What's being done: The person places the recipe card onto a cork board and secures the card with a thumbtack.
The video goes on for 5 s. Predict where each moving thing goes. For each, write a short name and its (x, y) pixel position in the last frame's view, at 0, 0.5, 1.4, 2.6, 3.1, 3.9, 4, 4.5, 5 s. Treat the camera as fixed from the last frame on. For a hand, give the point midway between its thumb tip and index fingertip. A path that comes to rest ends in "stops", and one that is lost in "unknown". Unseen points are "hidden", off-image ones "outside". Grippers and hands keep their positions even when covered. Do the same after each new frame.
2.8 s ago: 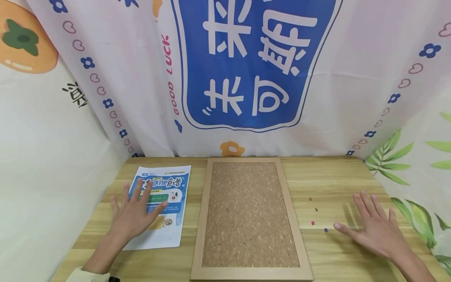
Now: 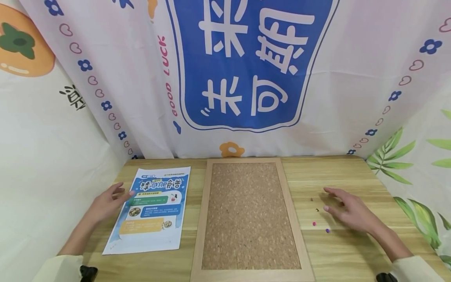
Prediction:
blue and white recipe card: (153, 208) (153, 208) (154, 208) (160, 210) (159, 211) (161, 204) (161, 202) (162, 196) (159, 188)
left hand: (121, 186) (119, 188) (121, 189) (129, 195) (129, 194) (127, 187) (126, 185) (125, 177) (120, 170)
right hand: (317, 197) (315, 196) (309, 197) (303, 196) stops

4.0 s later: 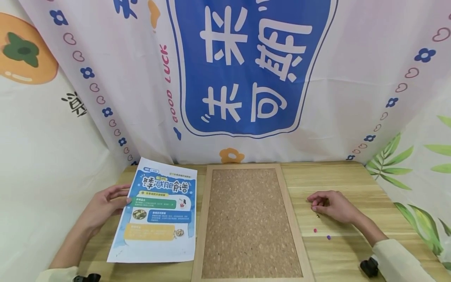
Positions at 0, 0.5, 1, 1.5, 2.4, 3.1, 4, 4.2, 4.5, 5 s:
blue and white recipe card: (161, 208) (162, 202) (159, 194) (170, 193) (200, 203) (219, 205) (235, 211) (238, 211) (241, 213) (247, 214)
pink thumbtack: (311, 205) (312, 205) (313, 205) (312, 204) (308, 204) (307, 203) (301, 203) (298, 202) (294, 201) (287, 198)
left hand: (126, 191) (125, 183) (120, 175) (132, 176) (165, 183) (184, 185) (202, 192) (203, 193) (206, 195) (213, 196)
right hand: (304, 204) (303, 204) (305, 204) (304, 202) (301, 202) (300, 202) (294, 202) (291, 201) (286, 200) (280, 197)

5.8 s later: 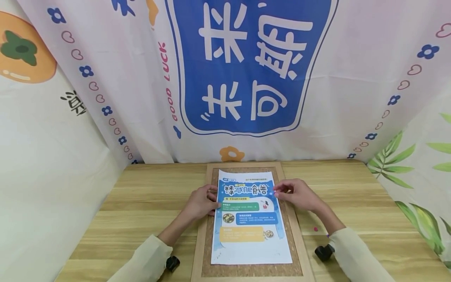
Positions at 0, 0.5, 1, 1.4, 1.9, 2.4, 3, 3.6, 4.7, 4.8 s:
pink thumbtack: (276, 193) (267, 190) (264, 188) (260, 185) (253, 182) (247, 180) (243, 177) (238, 177) (230, 175) (229, 175)
right hand: (267, 193) (258, 189) (256, 186) (252, 183) (245, 182) (240, 179) (236, 176) (230, 175) (222, 175) (221, 175)

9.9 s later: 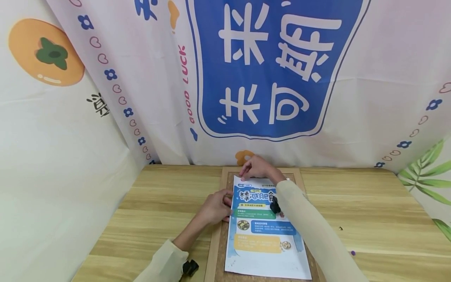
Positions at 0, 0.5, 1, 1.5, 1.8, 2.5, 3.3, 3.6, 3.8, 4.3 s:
right hand: (234, 177) (235, 177) (245, 180) (255, 185) (263, 187) (284, 194) (313, 212) (321, 215) (326, 218) (336, 226)

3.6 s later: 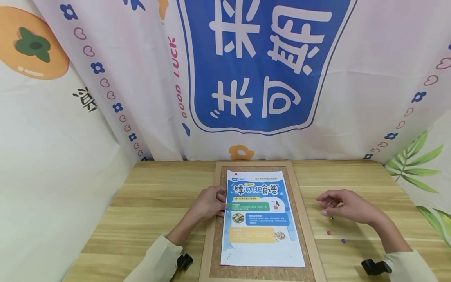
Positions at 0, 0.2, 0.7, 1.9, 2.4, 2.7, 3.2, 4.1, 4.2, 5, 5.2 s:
purple thumbtack: (344, 240) (344, 240) (344, 240) (344, 240) (343, 241) (344, 241) (345, 239) (339, 227) (337, 224) (321, 210) (317, 207)
right hand: (312, 207) (318, 210) (327, 217) (333, 238) (332, 238) (333, 239) (334, 238) (329, 225) (328, 222) (314, 210) (310, 206)

